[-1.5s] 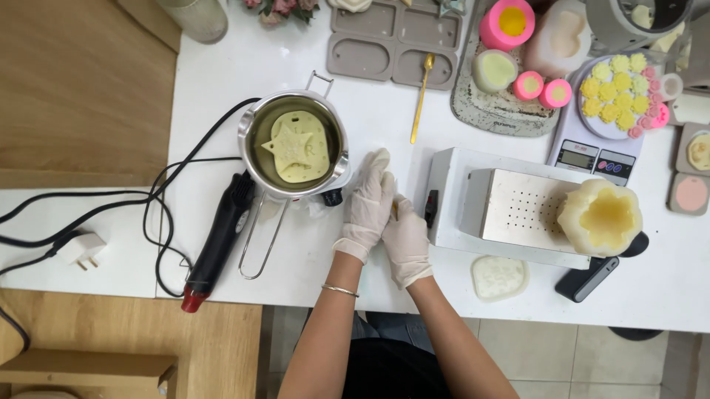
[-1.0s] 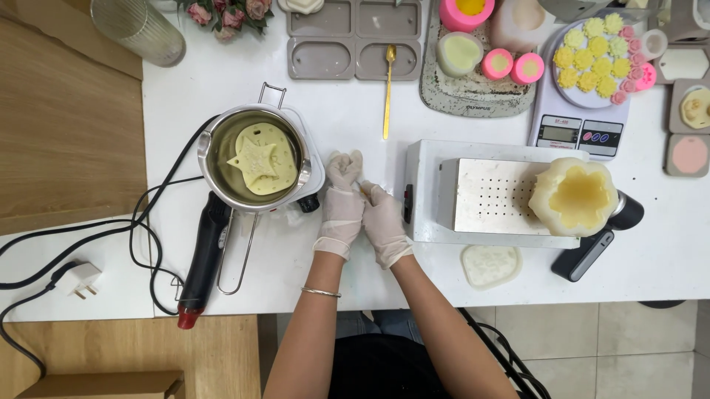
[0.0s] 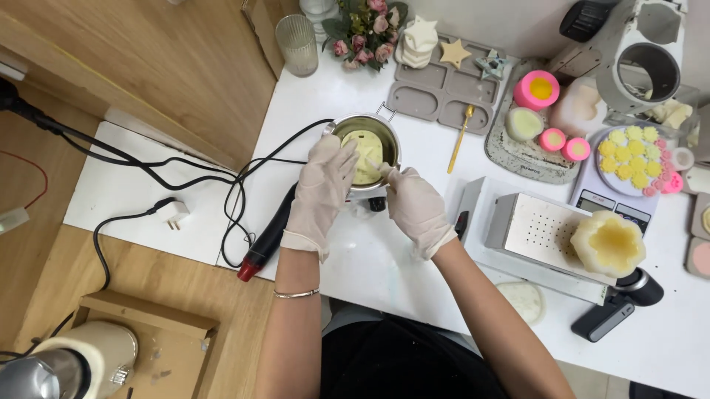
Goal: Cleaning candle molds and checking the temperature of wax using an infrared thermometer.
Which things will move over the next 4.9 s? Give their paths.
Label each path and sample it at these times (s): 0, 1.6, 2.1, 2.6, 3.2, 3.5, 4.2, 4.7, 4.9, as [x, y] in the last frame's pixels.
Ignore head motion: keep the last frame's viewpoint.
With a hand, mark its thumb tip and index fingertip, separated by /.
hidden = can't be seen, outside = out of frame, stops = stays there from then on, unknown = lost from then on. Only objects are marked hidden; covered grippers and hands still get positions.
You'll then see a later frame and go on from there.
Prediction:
yellow-handled craft knife: [384, 170] hidden hidden hidden [440, 146] [437, 152] [436, 158] [434, 171] [444, 153]
left hand: [331, 148]/[334, 137] [305, 134]/[337, 132] [309, 137]/[346, 129] [366, 168]/[390, 161] [413, 249]/[420, 237] [415, 253]/[421, 241] [417, 251]/[423, 240] [417, 254]/[423, 242] [420, 255]/[423, 248]

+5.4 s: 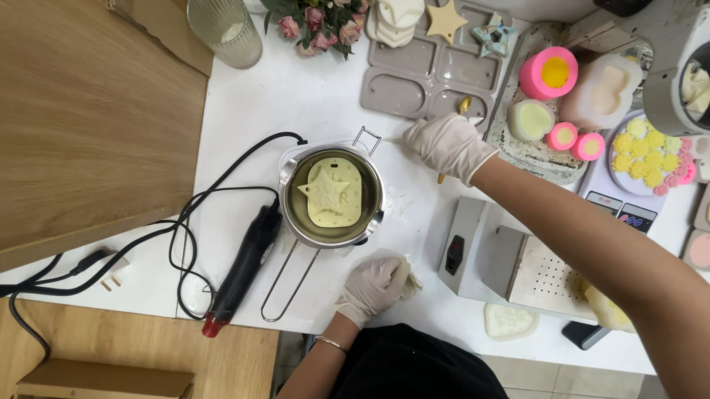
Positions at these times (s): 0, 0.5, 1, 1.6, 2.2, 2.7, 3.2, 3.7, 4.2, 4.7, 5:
yellow-handled craft knife: [408, 139] [411, 131] [412, 133] [409, 195] [420, 180] [431, 242] [441, 218] [413, 233] [404, 229] [385, 253] [351, 234]
crumpled white tissue: [409, 280] [410, 283] [411, 283] [409, 287] [408, 291] [403, 295] stops
left hand: [401, 274]/[403, 266] [403, 275]/[402, 270] [401, 279]/[404, 267] [399, 277]/[403, 268] [399, 274]/[398, 271] [389, 255]/[391, 251] [402, 249]/[388, 217] [411, 240]/[392, 211] [397, 233]/[395, 209] [380, 279]/[352, 242] [280, 251]/[290, 212]
right hand: [422, 131]/[426, 130] [426, 132]/[427, 128] [424, 134]/[425, 132] [425, 185]/[426, 182] [433, 182]/[432, 180] [428, 250]/[439, 238] [431, 236]/[431, 232] [405, 231]/[412, 228] [402, 233]/[405, 225] [384, 266]/[385, 248] [354, 245]/[348, 223]

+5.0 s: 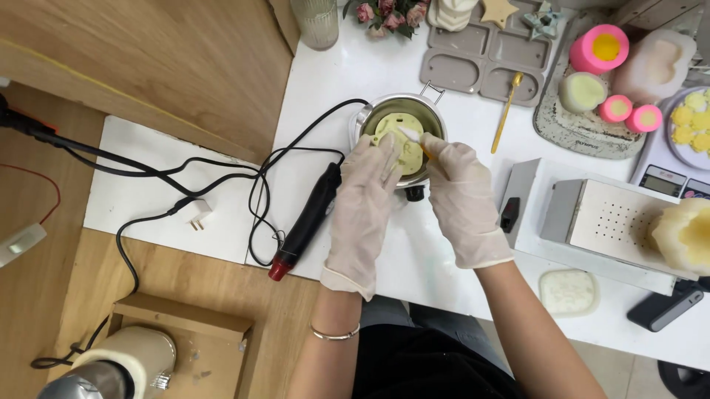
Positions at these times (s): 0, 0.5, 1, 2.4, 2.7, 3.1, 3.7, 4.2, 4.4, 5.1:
yellow-handled craft knife: [427, 152] [445, 171] [401, 174] [445, 201] [453, 195] [427, 158] [409, 163] [491, 159] [473, 176] [451, 190]
left hand: [369, 155]/[372, 136] [316, 149]/[346, 140] [323, 145]/[364, 136] [444, 187]/[439, 173] [450, 206]/[449, 187] [410, 191]/[387, 150] [343, 138]/[367, 126] [413, 189]/[415, 166] [452, 242]/[452, 217] [472, 214]/[437, 179]
right hand: [430, 161]/[424, 142] [464, 191]/[449, 171] [412, 182]/[407, 165] [447, 200]/[446, 194] [450, 203]/[450, 192] [431, 177]/[428, 159] [422, 179]/[412, 159] [490, 167]/[490, 159] [479, 181]/[476, 174] [455, 189]/[450, 186]

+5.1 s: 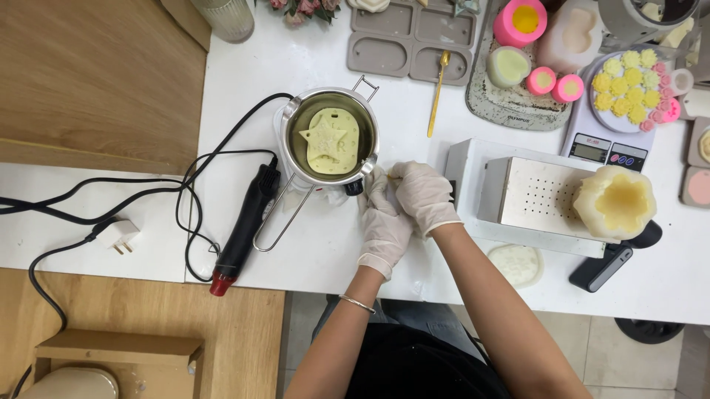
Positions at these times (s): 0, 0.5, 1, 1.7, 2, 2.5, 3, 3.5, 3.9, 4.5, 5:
yellow-handled craft knife: [395, 180] [375, 165] [342, 143] [355, 161] [338, 123] [396, 172] [403, 194] [391, 213] stops
black handheld blower-style device: [612, 259] [612, 259] [612, 259] [612, 259] [612, 259] [612, 259] [612, 259] [612, 259] [605, 237] outside outside
left hand: [417, 203]/[378, 170] [379, 195]/[347, 151] [263, 140]/[288, 127] [304, 207]/[288, 216] [304, 208]/[286, 219] [310, 207]/[298, 214] [320, 239]/[272, 197] [442, 269]/[443, 236] [586, 264]/[568, 179] [625, 259]/[601, 160] [634, 257]/[611, 151]
right hand: [398, 179]/[393, 175] [374, 171]/[368, 155] [351, 159]/[339, 140] [378, 137]/[384, 141] [349, 117]/[352, 109] [394, 185]/[387, 151] [399, 220]/[408, 189] [577, 284]/[585, 267] [593, 235]/[605, 240] outside outside

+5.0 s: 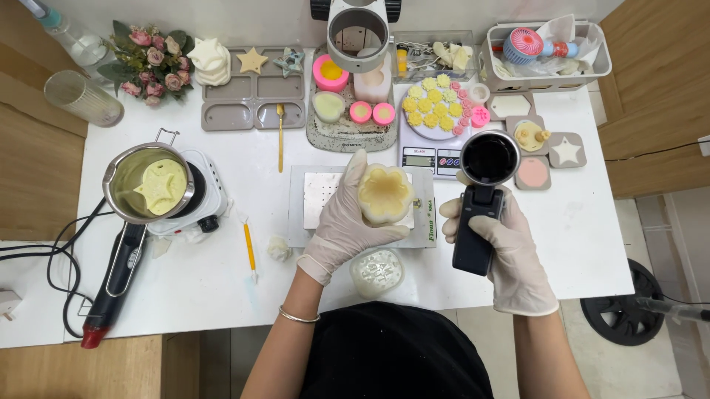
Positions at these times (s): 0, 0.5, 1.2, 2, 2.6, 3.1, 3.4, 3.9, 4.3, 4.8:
black handheld blower-style device: [483, 199] [487, 198] [463, 173] [449, 167] [443, 166] [457, 184] [446, 202] [442, 200] [438, 207] [434, 205]
right hand: [474, 219]/[468, 187] [472, 220]/[484, 193] [472, 201]/[474, 150] [462, 199]/[462, 143] [458, 190]/[464, 143] [450, 212]/[469, 190] [432, 231]/[453, 212] [430, 230]/[452, 206] [433, 233]/[456, 208] [431, 232]/[450, 201]

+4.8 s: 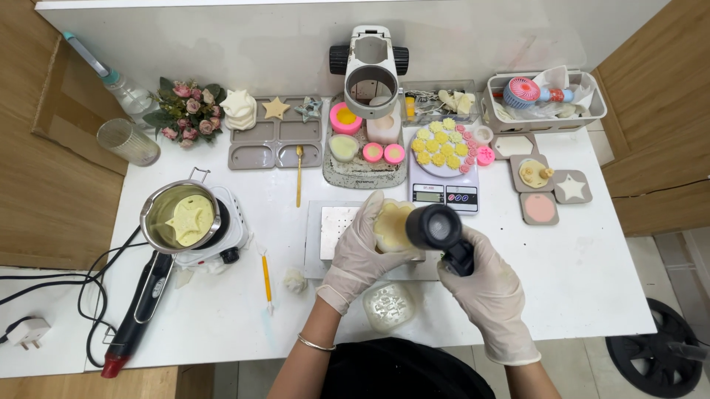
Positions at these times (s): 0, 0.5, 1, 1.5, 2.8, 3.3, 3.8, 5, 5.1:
black handheld blower-style device: [444, 238] [454, 230] [468, 262] [454, 270] [468, 257] [466, 260] stops
left hand: [418, 260]/[377, 195] [414, 258]/[373, 195] [412, 260]/[371, 195] [400, 254]/[373, 194] [378, 206]/[357, 226] [373, 213]/[361, 221] [368, 213]/[360, 214] [370, 211]/[367, 215] [370, 212]/[367, 215]
right hand: [443, 264]/[459, 235] [442, 256]/[459, 230] [446, 278]/[462, 264] [435, 287]/[443, 271] [449, 270]/[450, 247] [447, 273]/[448, 251] [447, 275]/[449, 254] stops

